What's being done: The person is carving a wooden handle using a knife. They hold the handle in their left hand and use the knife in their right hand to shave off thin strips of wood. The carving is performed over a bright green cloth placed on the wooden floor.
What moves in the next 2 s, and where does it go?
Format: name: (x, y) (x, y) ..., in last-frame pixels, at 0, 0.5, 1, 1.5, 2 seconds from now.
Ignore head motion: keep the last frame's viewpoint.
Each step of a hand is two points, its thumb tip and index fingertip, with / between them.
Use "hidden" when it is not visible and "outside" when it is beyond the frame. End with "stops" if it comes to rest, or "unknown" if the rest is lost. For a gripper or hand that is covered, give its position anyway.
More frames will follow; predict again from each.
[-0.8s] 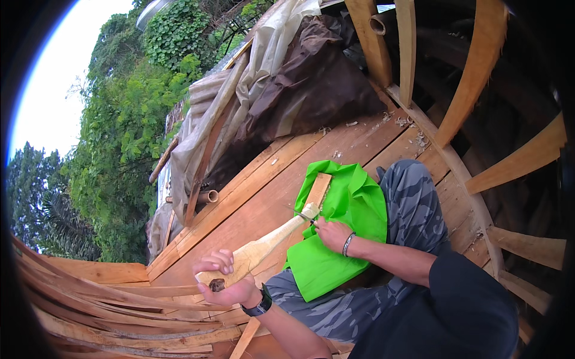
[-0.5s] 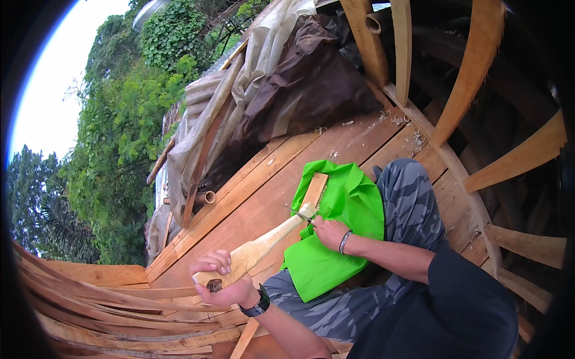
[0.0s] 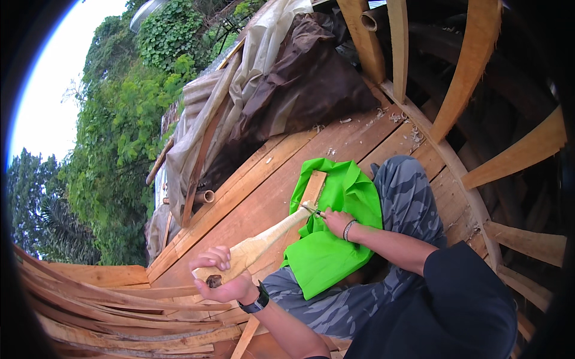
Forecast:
pale carved wooden handle: (253, 245) (252, 254) (255, 266) (254, 265) (256, 252)
carving knife with brown handle: (319, 214) (310, 215) (322, 225) stops
left hand: (194, 279)/(211, 265) (193, 285)/(210, 272) (205, 281)/(222, 268) (195, 278)/(212, 266) (186, 262)/(203, 251)
right hand: (322, 220)/(330, 216) (324, 228)/(326, 214) (451, 254)/(451, 252) (444, 279)/(444, 270) (437, 280)/(443, 273)

